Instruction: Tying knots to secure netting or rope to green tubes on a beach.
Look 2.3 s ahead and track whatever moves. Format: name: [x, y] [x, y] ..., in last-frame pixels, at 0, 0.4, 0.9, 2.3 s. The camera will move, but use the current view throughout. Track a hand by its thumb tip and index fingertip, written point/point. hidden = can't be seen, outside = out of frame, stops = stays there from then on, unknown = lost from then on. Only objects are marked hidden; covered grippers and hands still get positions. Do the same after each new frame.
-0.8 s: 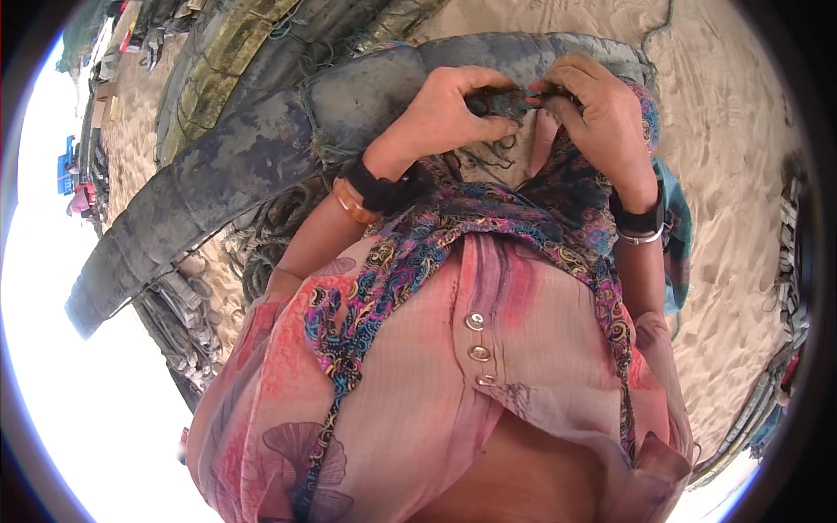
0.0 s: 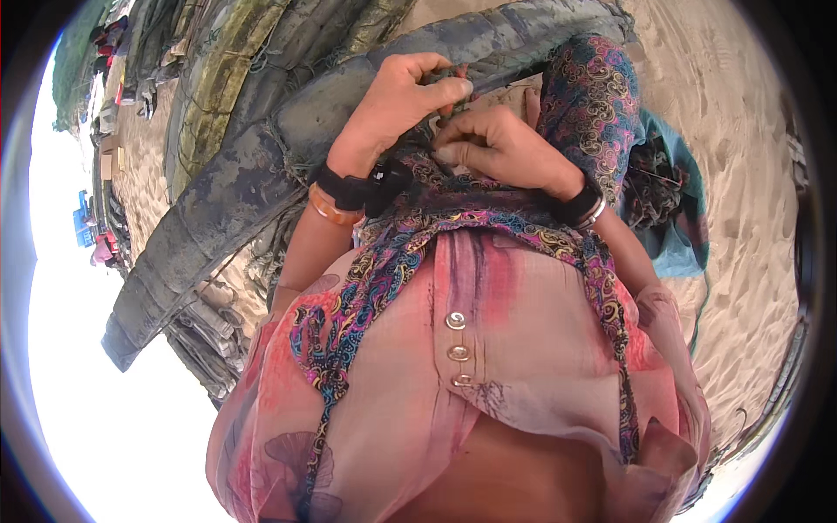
left hand: [474, 93]/[468, 85] [444, 92]/[441, 68] [434, 100]/[434, 68] [441, 114]/[442, 76]
right hand: [457, 165]/[451, 153] [722, 168]/[714, 164] [648, 216]/[648, 213] [647, 173]/[644, 174]

